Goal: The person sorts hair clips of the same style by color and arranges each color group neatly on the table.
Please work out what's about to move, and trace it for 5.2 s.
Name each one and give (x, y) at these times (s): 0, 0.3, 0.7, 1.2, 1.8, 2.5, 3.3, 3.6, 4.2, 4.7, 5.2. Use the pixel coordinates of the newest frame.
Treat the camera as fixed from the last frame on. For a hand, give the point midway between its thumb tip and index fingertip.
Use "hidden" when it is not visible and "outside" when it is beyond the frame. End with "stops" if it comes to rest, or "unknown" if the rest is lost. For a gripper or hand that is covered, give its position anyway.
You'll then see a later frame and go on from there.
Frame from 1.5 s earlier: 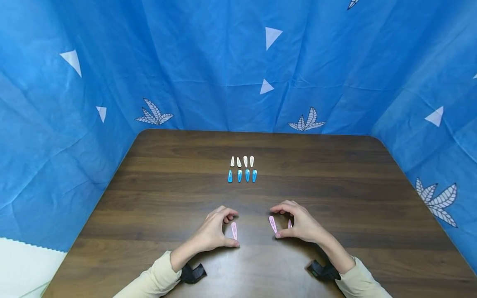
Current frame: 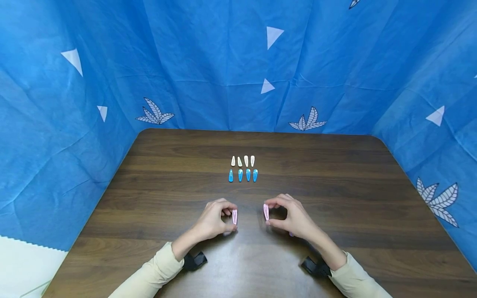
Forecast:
pink hair clip: (235, 217) (232, 197) (229, 190) stops
pink hair clip: (266, 212) (251, 198) (240, 189) stops
pink hair clip: (291, 226) (291, 226) (291, 226) (291, 226) (291, 226) (291, 226) (291, 226) (291, 228) (290, 225) (272, 202) (254, 188)
left hand: (236, 221) (233, 200) (231, 193) stops
right hand: (265, 215) (249, 202) (238, 192) (237, 192) (236, 192) (266, 200) (291, 227) (291, 232) (289, 229) (271, 206) (252, 190)

